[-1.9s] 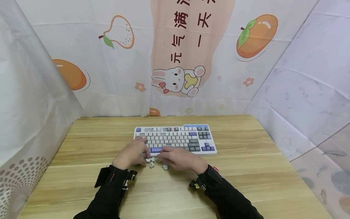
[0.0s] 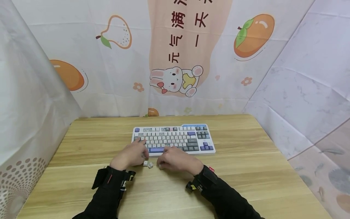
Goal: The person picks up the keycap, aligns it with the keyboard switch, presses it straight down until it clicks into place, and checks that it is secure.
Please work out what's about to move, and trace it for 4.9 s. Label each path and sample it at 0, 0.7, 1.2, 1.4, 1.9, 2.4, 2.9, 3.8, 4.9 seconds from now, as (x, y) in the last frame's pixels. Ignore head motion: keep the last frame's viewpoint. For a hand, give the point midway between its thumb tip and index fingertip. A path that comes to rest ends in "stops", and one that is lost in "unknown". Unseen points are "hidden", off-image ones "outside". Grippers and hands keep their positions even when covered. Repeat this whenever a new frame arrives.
dark gray keycap: hidden hidden hidden hidden (187, 160) (186, 160) (182, 162) (181, 163) (172, 145)
left hand: (147, 160) (147, 145) stops
right hand: (161, 168) (164, 162) (166, 166) (170, 161) (190, 159) (189, 162) (185, 165) (185, 166) (173, 146)

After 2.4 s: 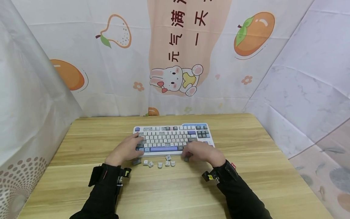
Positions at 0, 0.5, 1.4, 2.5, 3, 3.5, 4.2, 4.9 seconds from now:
dark gray keycap: (186, 159) (182, 161) (181, 162) (172, 144) (168, 135) (168, 129) (163, 128) (163, 128)
right hand: (189, 161) (186, 164) (185, 165) (173, 145) (170, 137) (171, 130) (164, 128) (164, 129)

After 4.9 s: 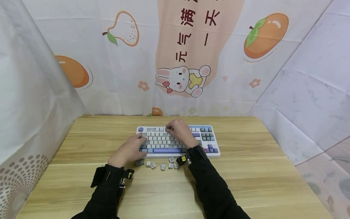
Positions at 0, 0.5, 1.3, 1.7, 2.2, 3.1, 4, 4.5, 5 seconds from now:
right hand: (169, 130) (169, 130) (169, 130) (173, 126) (181, 124) (170, 137) (164, 150) (156, 168) (155, 171)

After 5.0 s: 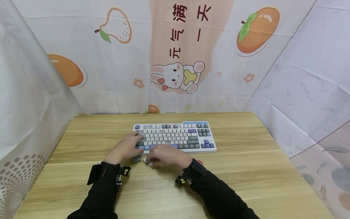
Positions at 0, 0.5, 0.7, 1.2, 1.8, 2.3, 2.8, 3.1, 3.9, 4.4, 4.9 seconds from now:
white keycap: (150, 164) (150, 165) (150, 165) (151, 166) (150, 165) (151, 162) (157, 153) (160, 149) (170, 139) (172, 137) (168, 140)
right hand: (151, 168) (152, 169) (152, 170) (152, 170) (151, 169) (152, 166) (157, 156) (160, 153) (171, 141) (173, 139) (169, 142)

